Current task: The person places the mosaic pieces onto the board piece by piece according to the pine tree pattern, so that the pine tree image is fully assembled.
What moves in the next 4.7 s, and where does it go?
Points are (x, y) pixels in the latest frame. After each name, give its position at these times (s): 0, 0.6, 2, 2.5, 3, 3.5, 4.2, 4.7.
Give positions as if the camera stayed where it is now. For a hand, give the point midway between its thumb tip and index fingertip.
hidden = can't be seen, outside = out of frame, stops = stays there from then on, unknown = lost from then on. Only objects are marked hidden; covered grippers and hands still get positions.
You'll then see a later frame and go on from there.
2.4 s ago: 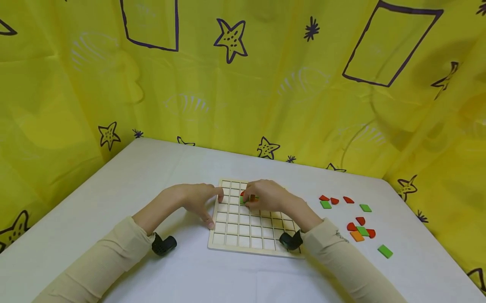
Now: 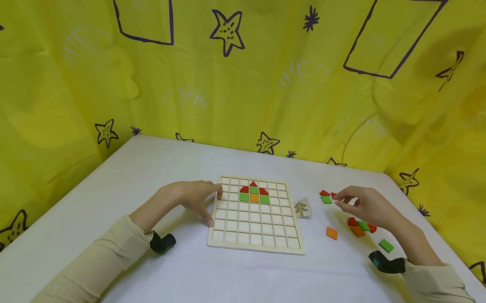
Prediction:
red quarter-circle tile: (362, 215) (362, 215) (360, 213) (360, 214) (360, 213) (360, 211) (350, 204) (334, 201)
right hand: (341, 205) (361, 208) (362, 217) (361, 217) (359, 215) (359, 215) (349, 207) (335, 204)

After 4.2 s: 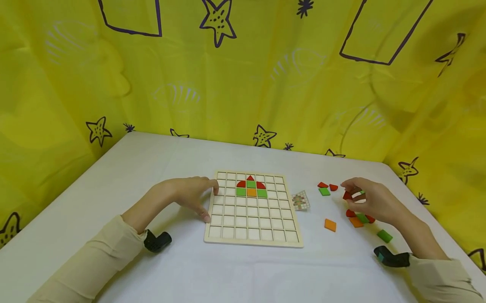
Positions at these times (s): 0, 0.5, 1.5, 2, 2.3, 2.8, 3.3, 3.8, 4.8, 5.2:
red quarter-circle tile: (348, 195) (332, 193) (292, 188) (278, 191) (275, 193) (272, 193) stops
right hand: (348, 198) (333, 196) (294, 191) (279, 194) (275, 195) (272, 196) (286, 193) (307, 189) (333, 190) (333, 189)

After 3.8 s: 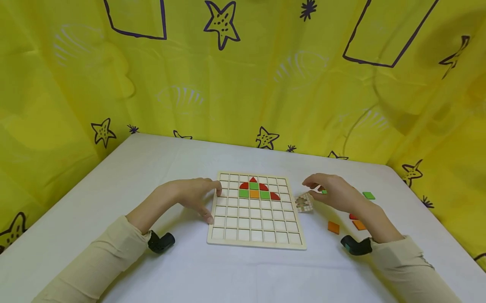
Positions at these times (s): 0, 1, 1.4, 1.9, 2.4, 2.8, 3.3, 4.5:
red quarter-circle tile: (337, 190) (337, 190) (336, 189) (337, 186) (339, 187) (342, 190) (344, 198) (337, 202)
right hand: (310, 191) (336, 193) (336, 191) (335, 192) (336, 194) (338, 194) (346, 203) (342, 205)

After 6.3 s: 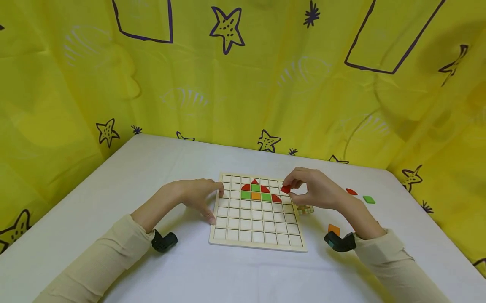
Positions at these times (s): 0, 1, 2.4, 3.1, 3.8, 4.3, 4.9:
red quarter-circle tile: (286, 189) (254, 192) (235, 194) stops
right hand: (291, 193) (259, 195) (239, 197) (260, 198) (290, 197) (307, 197) (324, 198)

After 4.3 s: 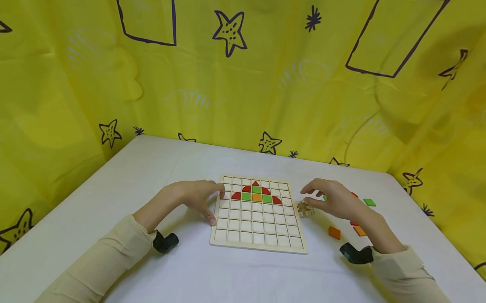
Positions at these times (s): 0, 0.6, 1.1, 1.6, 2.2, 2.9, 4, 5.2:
green square tile: (325, 198) (325, 198) (325, 198) (329, 199) (328, 202) (325, 199) (285, 199) (256, 206)
right hand: (308, 199) (325, 200) (330, 203) (331, 204) (332, 205) (330, 203) (291, 205) (263, 211)

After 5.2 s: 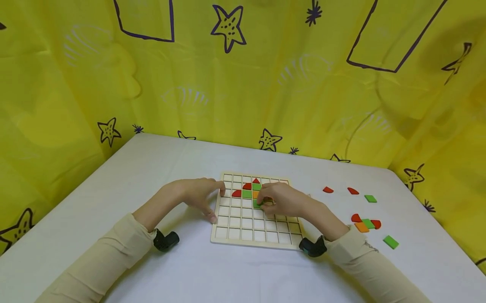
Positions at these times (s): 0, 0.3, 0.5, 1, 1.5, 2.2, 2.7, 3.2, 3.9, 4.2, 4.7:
right hand: (264, 209) (263, 210) (267, 211) (290, 206) (313, 194) (336, 187) (349, 184) (355, 189) (354, 194) stops

